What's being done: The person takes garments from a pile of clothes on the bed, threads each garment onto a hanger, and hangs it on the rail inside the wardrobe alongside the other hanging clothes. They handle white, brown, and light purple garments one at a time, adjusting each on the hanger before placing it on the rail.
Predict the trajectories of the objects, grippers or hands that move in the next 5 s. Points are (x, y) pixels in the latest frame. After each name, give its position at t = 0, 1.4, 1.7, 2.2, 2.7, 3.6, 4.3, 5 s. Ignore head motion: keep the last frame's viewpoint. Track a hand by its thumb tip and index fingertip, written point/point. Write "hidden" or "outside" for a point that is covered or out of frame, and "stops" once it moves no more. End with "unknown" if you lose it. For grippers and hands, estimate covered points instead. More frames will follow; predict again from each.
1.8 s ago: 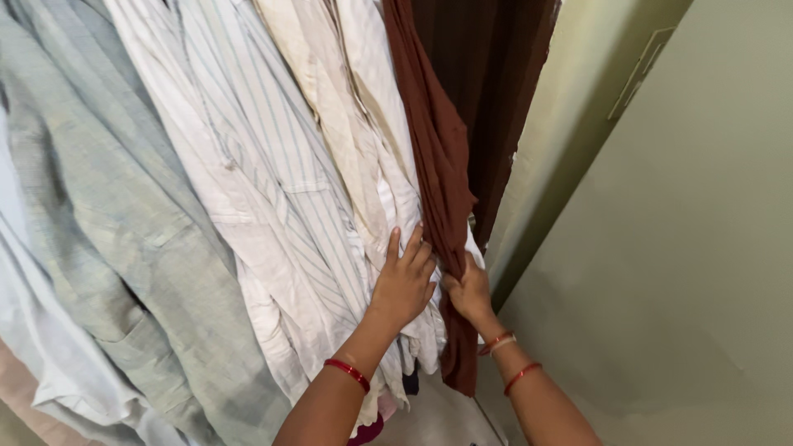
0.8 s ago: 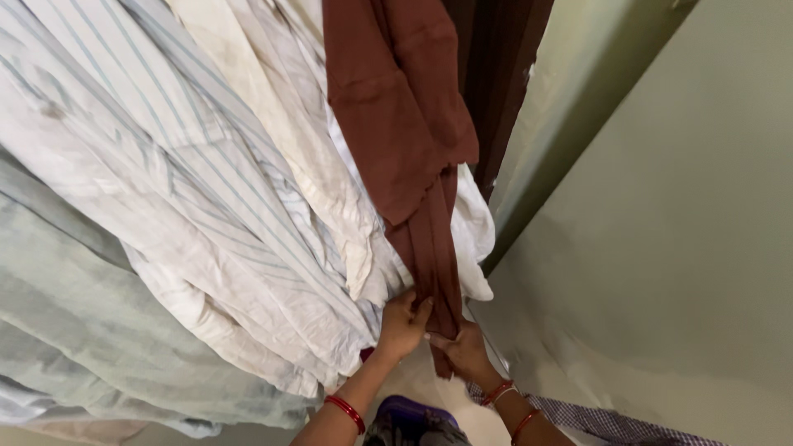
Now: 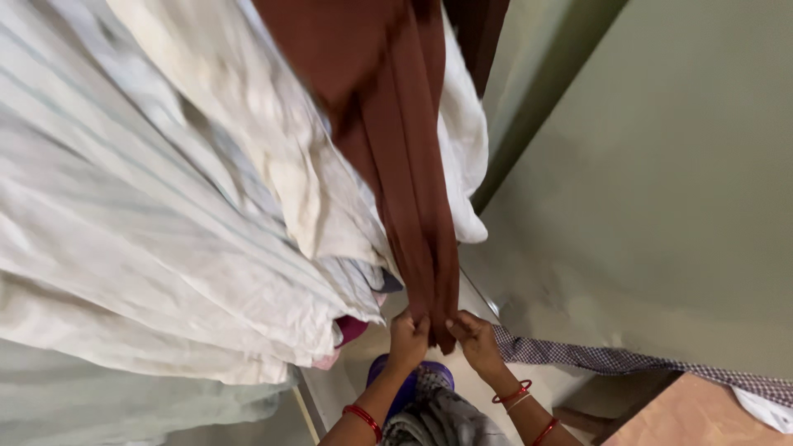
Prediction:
brown garment: (384, 81) (347, 173) hidden hidden hidden hidden hidden hidden
left hand: (431, 308)/(436, 306) (550, 441)/(553, 434) outside outside outside outside outside outside
right hand: (446, 320)/(445, 324) outside outside outside outside outside outside outside

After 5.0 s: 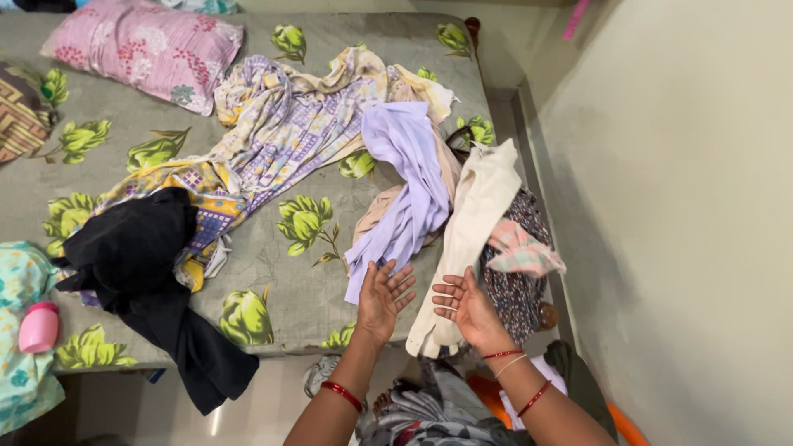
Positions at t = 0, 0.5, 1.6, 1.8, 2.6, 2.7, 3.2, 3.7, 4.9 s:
light purple shirt: (409, 192) (409, 192) (404, 172) (403, 173) (397, 193) (394, 196) (368, 217) (317, 271) (283, 335)
left hand: (370, 265)/(397, 261) (379, 212)/(390, 218) (392, 190)/(388, 200) (395, 189)/(390, 196) (403, 234)/(407, 230) (403, 234)/(405, 228) (341, 237)/(325, 245) (284, 304)/(261, 290) (185, 387)/(178, 382)
right hand: (471, 271)/(444, 282) (422, 217)/(414, 227) (407, 207)/(416, 178) (403, 213)/(410, 180) (412, 246)/(423, 203) (413, 247)/(418, 206) (385, 254)/(376, 243) (340, 307)/(320, 287) (283, 317)/(270, 321)

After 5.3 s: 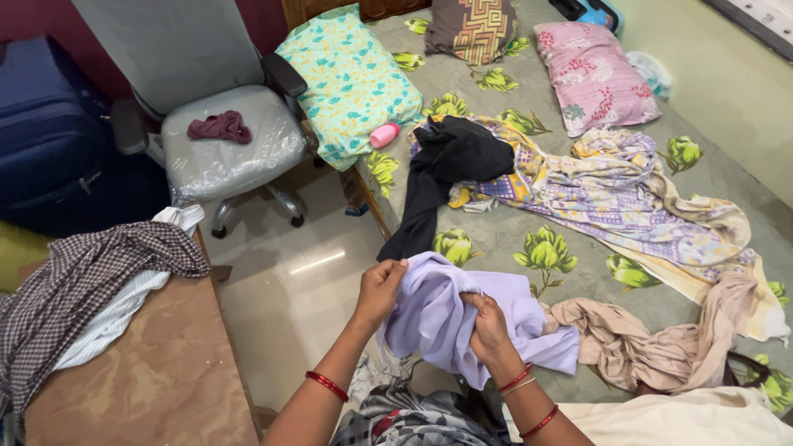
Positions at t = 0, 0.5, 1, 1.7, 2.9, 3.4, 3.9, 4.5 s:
light purple shirt: (454, 316) (435, 313) (391, 325) (401, 345) outside outside outside outside
left hand: (405, 262)/(401, 283) (377, 274)/(384, 279) (314, 282)/(323, 284) (335, 318)/(343, 316) outside outside outside outside
right hand: (468, 295)/(457, 292) (437, 283)/(427, 278) (391, 279)/(381, 279) (379, 308)/(369, 300) (322, 422)/(318, 412) outside (201, 428)/(213, 427) outside

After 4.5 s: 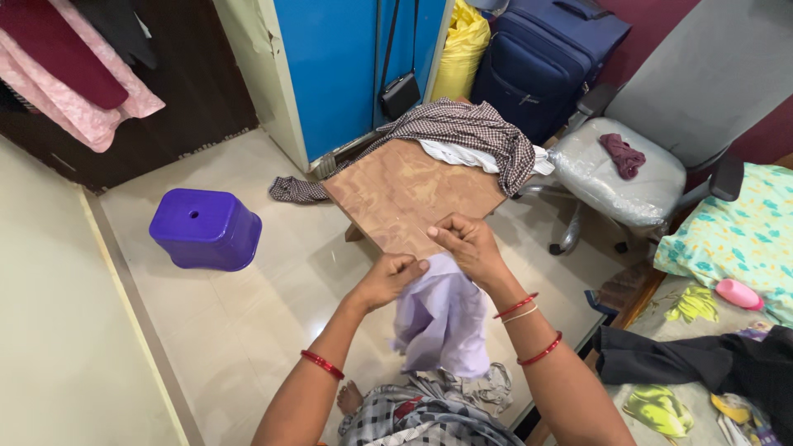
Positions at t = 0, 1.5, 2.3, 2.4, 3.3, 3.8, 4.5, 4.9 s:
light purple shirt: (440, 312) (262, 298) (224, 251) (220, 239) (199, 180) (131, 179) (47, 168) (54, 161)
left hand: (439, 257)/(413, 278) (269, 212)/(259, 241) (212, 188)/(209, 211) (207, 177)/(210, 196) (146, 125)/(165, 132) (74, 110)/(92, 108) (11, 106)/(26, 108) outside
right hand: (430, 232)/(434, 241) (255, 194)/(251, 220) (174, 156)/(185, 184) (170, 148)/(180, 175) (150, 113)/(148, 137) (98, 86)/(95, 116) (24, 106)/(21, 135) (11, 114)/(18, 120)

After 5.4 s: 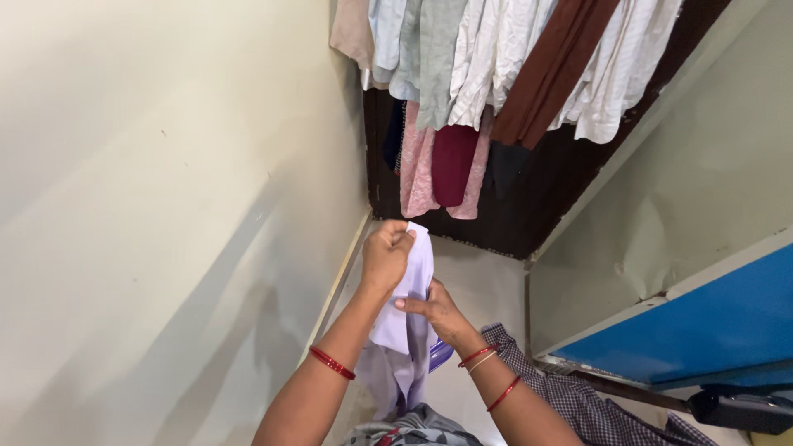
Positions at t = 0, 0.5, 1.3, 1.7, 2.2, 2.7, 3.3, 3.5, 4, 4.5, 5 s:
light purple shirt: (401, 328) (401, 289) (359, 214) (354, 202) (378, 209) (399, 200) (431, 193) (457, 186) (545, 166) (588, 113) (559, 110)
left hand: (416, 226)/(414, 222) (412, 193)/(411, 173) (385, 164)/(386, 168) (376, 144)/(379, 153) (404, 148)/(408, 156) (426, 148)/(430, 154) (465, 142)/(467, 149) (494, 135)/(497, 141) (570, 128)/(568, 136) (611, 58)/(617, 66) (611, 43)/(608, 56)
right hand: (391, 300)/(391, 271) (387, 261)/(385, 253) (364, 184)/(363, 182) (356, 167)/(355, 164) (381, 177)/(384, 173) (404, 179)/(408, 177) (446, 175)/(447, 175) (473, 170)/(475, 171) (541, 179)/(538, 182) (574, 130)/(570, 136) (565, 117)/(566, 124)

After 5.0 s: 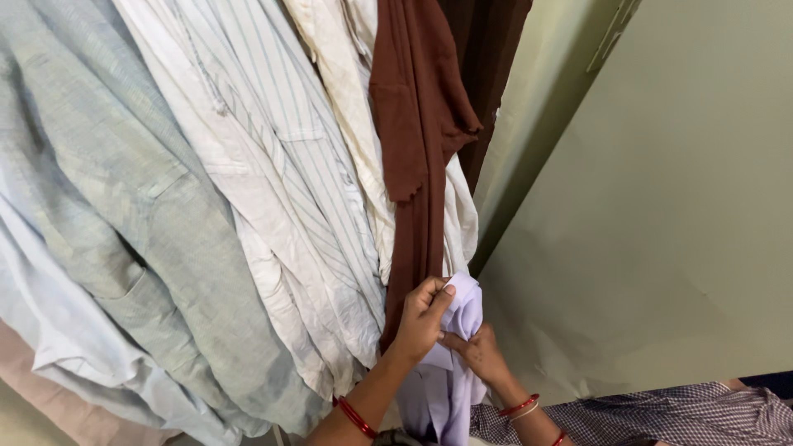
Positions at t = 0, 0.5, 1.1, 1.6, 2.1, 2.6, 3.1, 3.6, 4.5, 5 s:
light purple shirt: (446, 362) (431, 344) (383, 339) (355, 334) (340, 336) (302, 284) (258, 197) (237, 125) (245, 148) (249, 166)
left hand: (451, 288)/(455, 298) (425, 285)/(429, 294) (332, 246)/(335, 255) (295, 242)/(301, 252) (311, 269)/(260, 230) (217, 126)/(183, 77) outside outside outside (137, 7)/(137, 3)
right hand: (443, 338)/(447, 339) (466, 295)/(455, 267) (388, 259)/(367, 233) (341, 252)/(332, 255) (314, 224)/(303, 224) (237, 91)/(226, 94) outside outside outside outside

